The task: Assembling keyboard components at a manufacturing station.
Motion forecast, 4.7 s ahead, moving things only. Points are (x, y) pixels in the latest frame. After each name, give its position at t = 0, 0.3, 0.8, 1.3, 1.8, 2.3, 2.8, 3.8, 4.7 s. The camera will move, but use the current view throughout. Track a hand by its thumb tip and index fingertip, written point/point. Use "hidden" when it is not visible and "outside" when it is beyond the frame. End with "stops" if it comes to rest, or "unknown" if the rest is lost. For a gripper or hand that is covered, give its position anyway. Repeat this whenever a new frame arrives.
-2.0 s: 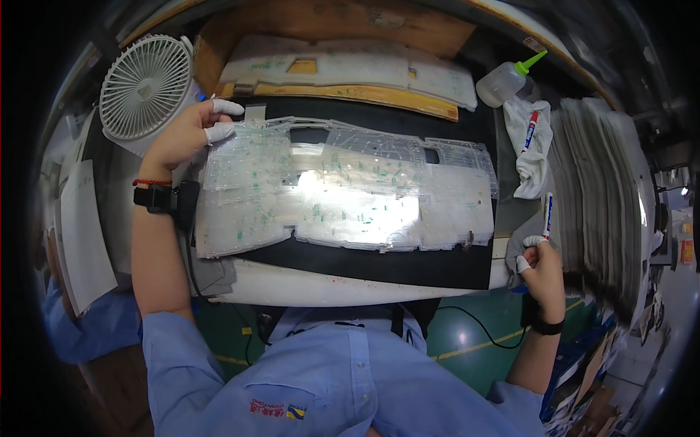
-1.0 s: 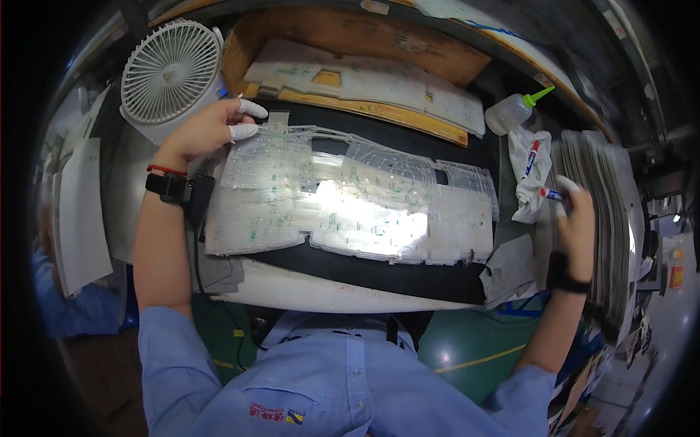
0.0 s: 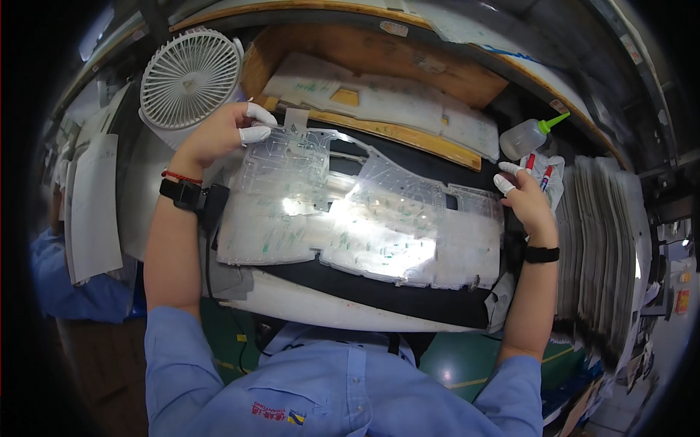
clear keyboard circuit membrane: (377, 188) (377, 188) (378, 188) (389, 197) (389, 197) (389, 197) (389, 197) (370, 189) (385, 160)
left hand: (267, 134)/(273, 128) (266, 125)/(272, 120) (268, 118)/(274, 114) (409, 262)/(446, 187) (498, 346)/(515, 315) (442, 329)/(467, 286) (265, 115)/(266, 105) (263, 129)/(268, 112) (260, 109)/(265, 114)
right hand: (498, 179)/(502, 169) (509, 179)/(508, 169) (659, 171)/(645, 139) (614, 123)/(594, 88) (648, 89)/(630, 52) (558, 148)/(554, 131) (495, 185)/(495, 172) (490, 218)/(486, 193) (511, 181)/(510, 164)

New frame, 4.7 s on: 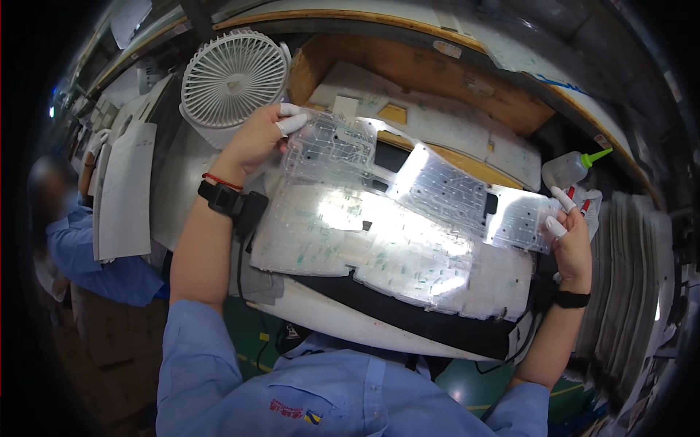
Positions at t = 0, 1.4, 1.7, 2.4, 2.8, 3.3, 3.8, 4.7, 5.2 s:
clear keyboard circuit membrane: (429, 184) (437, 170) (428, 159) (441, 124) (435, 119) stops
clear keyboard circuit membrane: hidden (421, 212) (421, 212) (421, 212) (421, 212) (413, 214) (414, 211) (418, 202) (420, 197)
left hand: (305, 118)/(310, 123) (293, 111)/(299, 118) (272, 93)/(284, 96) (291, 103)/(299, 95) (292, 103)/(305, 97) (309, 156)/(319, 141) (308, 148)/(317, 132) (309, 134)/(321, 118) (297, 143)/(305, 140)
right hand: (549, 213)/(549, 195) (565, 205)/(557, 202) (584, 203)/(573, 197) (568, 191)/(565, 177) (553, 176)/(549, 164) (531, 225)/(534, 204) (522, 243)/(523, 214) (527, 220)/(519, 201) (539, 219)/(538, 207)

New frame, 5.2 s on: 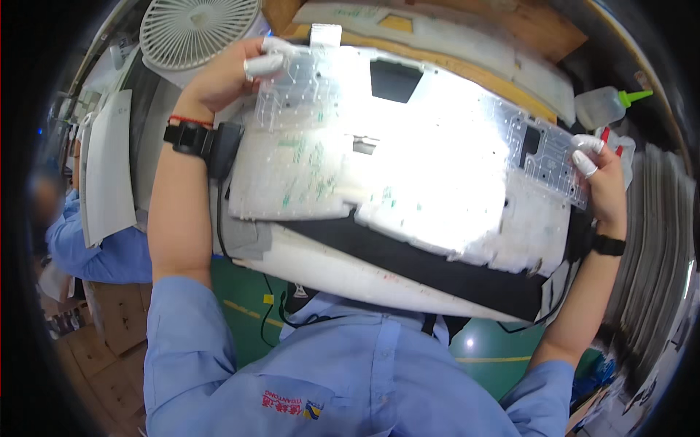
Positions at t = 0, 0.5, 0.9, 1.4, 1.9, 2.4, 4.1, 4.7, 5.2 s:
clear keyboard circuit membrane: (437, 115) (452, 95) (450, 82) (451, 78) (453, 79) (458, 60) (449, 35) stops
left hand: (279, 64)/(291, 61) (288, 52)/(294, 55) (286, 37)/(288, 52) (283, 33)/(287, 46) (282, 34)/(285, 47) (273, 26)/(283, 24) (270, 27)/(287, 20) (280, 39)/(292, 37) (258, 35)/(263, 38)
right hand: (575, 155)/(572, 142) (587, 147)/(584, 128) (596, 142)/(587, 129) (600, 140)/(591, 134) (603, 137)/(596, 132) (611, 141)/(607, 127) (564, 194)/(563, 164) (555, 210)/(556, 171) (555, 207)/(559, 162)

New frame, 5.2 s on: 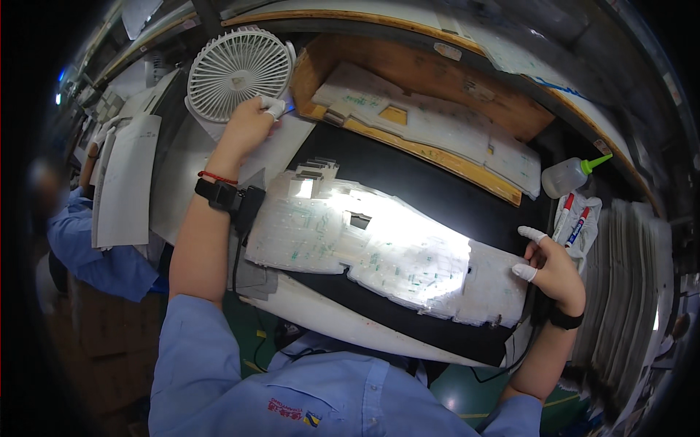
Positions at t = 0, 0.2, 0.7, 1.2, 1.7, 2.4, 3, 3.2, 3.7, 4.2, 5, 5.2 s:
left hand: (281, 108)/(284, 110) (286, 108)/(289, 111) (285, 107)/(291, 110) (279, 104)/(289, 105) (282, 104)/(290, 109) (291, 125)/(294, 116) (290, 126)/(292, 115) (290, 125)/(296, 120) (253, 83)/(265, 85) (239, 78)/(253, 70) (291, 109)/(307, 115) (291, 110)/(307, 116)

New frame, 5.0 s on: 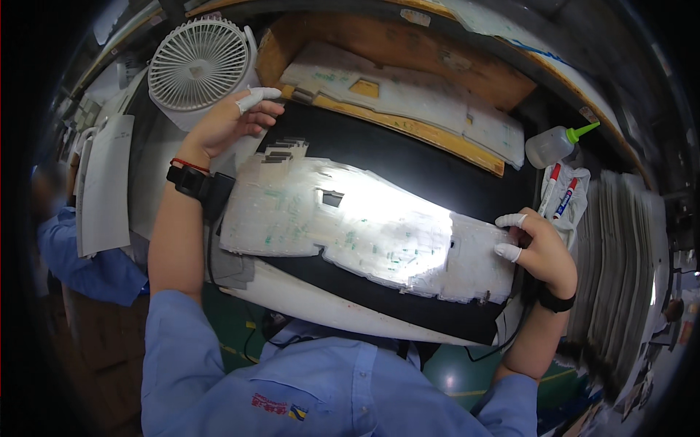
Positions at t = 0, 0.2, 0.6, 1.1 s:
bunch of green-marked membrane sheets: (377, 224) (377, 224) (386, 227) (394, 201)
left hand: (258, 91)/(276, 96) (258, 91)/(276, 97) (260, 93)/(278, 98) (275, 129)/(287, 114)
right hand: (501, 253)/(502, 228) (504, 252)/(506, 225) (510, 250)/(507, 239) (515, 232)/(514, 214)

